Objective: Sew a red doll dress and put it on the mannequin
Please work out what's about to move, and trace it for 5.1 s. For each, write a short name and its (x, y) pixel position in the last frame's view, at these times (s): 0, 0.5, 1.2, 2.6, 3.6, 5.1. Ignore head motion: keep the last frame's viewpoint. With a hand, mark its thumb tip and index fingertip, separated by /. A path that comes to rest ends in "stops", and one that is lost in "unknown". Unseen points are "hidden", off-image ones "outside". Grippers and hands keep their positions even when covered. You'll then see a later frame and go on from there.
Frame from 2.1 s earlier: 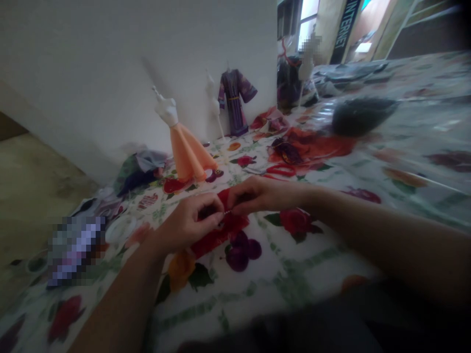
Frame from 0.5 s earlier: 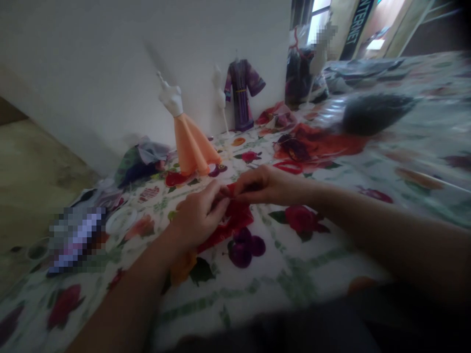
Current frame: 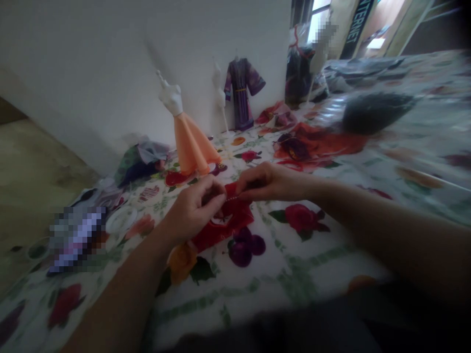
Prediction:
left hand: (227, 196)/(224, 198) (226, 196)/(226, 195) (225, 206)/(232, 199) (228, 208)/(235, 200) (229, 209)/(235, 199) (224, 210)/(236, 199)
right hand: (240, 200)/(242, 201) (241, 200)/(241, 202) (242, 201)/(244, 203) (239, 208)/(239, 209) (239, 208)/(244, 210) (239, 209)/(236, 212)

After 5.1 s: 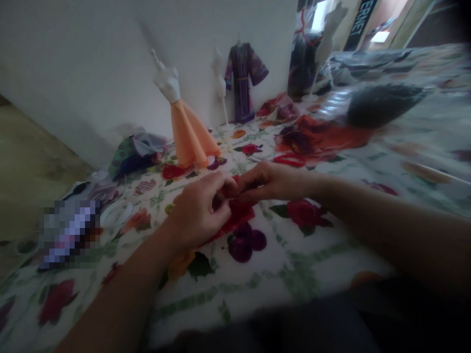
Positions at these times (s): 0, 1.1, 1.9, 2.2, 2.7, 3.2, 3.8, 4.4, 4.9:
red doll dress: (233, 216) (233, 216) (233, 216) (233, 216) (233, 216) (233, 216) (225, 222) (214, 190) (217, 235)
short rhinestone trim strip: (233, 199) (233, 198) (235, 193) (233, 192) (228, 189) (237, 200) (238, 199) (247, 167) (247, 202)
left hand: (223, 204)/(237, 193) (225, 201)/(236, 192) (225, 193)/(235, 186) (227, 192)/(235, 185) (211, 179)/(212, 170) (227, 185)/(235, 178) (237, 208)/(245, 200) (201, 170)/(210, 180) (225, 189)/(234, 174)
right hand: (239, 203)/(237, 206) (239, 204)/(234, 206) (238, 198)/(237, 202) (237, 197)/(238, 201) (238, 196)/(238, 197) (244, 203)/(246, 204) (254, 205)/(253, 206) (260, 173)/(261, 180) (255, 202)/(254, 204)

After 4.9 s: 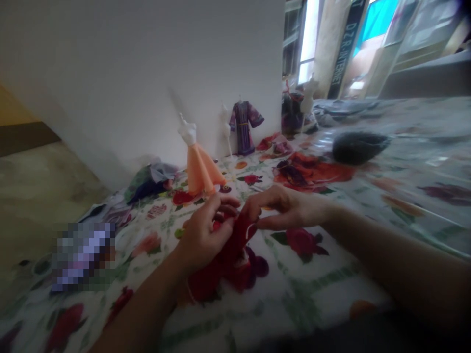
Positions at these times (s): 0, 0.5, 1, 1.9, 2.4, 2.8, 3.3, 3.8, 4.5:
short rhinestone trim strip: (250, 228) (245, 232) (242, 225) (239, 221) (243, 219) stops
left hand: (232, 217)/(239, 204) (234, 229)/(235, 226) (236, 228)/(233, 223) (235, 223)/(236, 218) (238, 222)/(239, 217) (235, 225)/(238, 217) (238, 225)/(231, 221) (238, 224)/(235, 216) (239, 224)/(231, 217)
right hand: (256, 229)/(256, 230) (254, 233)/(253, 234) (251, 232)/(249, 233) (247, 222)/(249, 225) (247, 218)/(248, 224) (250, 227)/(248, 224) (249, 225)/(249, 225) (249, 224)/(246, 224) (249, 222)/(244, 221)

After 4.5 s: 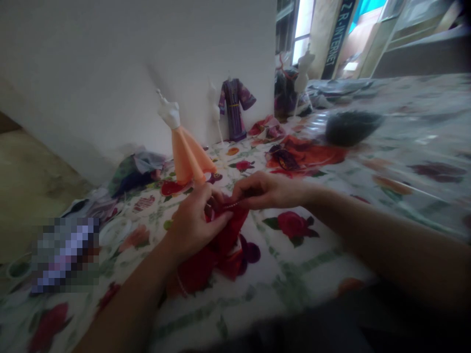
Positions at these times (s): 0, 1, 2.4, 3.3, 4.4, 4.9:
left hand: (229, 212)/(220, 206) (231, 213)/(223, 210) (230, 210)/(228, 214) (227, 207)/(224, 212) stops

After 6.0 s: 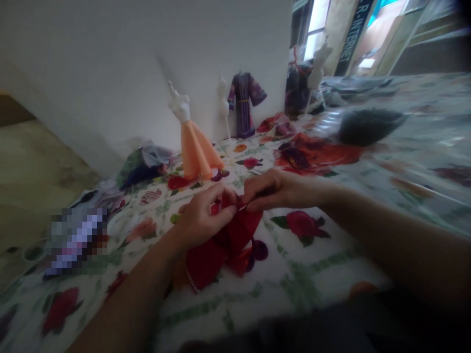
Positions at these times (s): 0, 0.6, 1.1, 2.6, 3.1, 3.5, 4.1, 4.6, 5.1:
short rhinestone trim strip: (241, 208) (239, 205) (239, 203) (238, 200) (238, 199) (240, 198) (239, 199) stops
left hand: (234, 207)/(234, 208) (233, 206)/(230, 206) (233, 203)/(230, 205) (235, 202)/(233, 204) (235, 202)/(233, 203) (234, 199)/(231, 199) (237, 199)/(232, 205) (240, 198)/(236, 204) (234, 193)/(233, 203)
right hand: (249, 212)/(244, 212) (246, 210)/(246, 214) (246, 208)/(238, 210) (243, 203)/(242, 208) (241, 201)/(242, 206) (244, 194)/(246, 199) (244, 199)/(246, 200) (244, 202)/(244, 202) (243, 203)/(246, 206)

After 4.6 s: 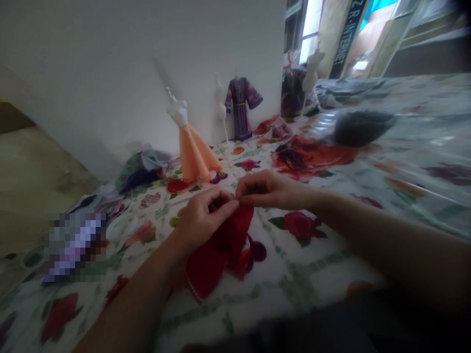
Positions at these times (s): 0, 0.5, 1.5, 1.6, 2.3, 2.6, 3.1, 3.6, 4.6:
short rhinestone trim strip: (238, 201) (234, 202) (235, 199) (234, 197) (232, 196) (235, 197) (235, 201) (231, 199) (231, 194)
left hand: (238, 200)/(234, 206) (232, 195)/(231, 205) (232, 198)/(229, 206) (232, 197)/(226, 206) (224, 195)/(222, 203) (228, 198)/(225, 205) (233, 200)/(230, 209) (225, 193)/(224, 205) (218, 190)/(217, 197)
right hand: (242, 203)/(242, 203) (240, 205)/(243, 207) (240, 203)/(244, 207) (240, 196)/(248, 205) (240, 201)/(244, 205) (240, 192)/(245, 206) (240, 203)/(247, 209) (241, 204)/(248, 208) (246, 198)/(247, 201)

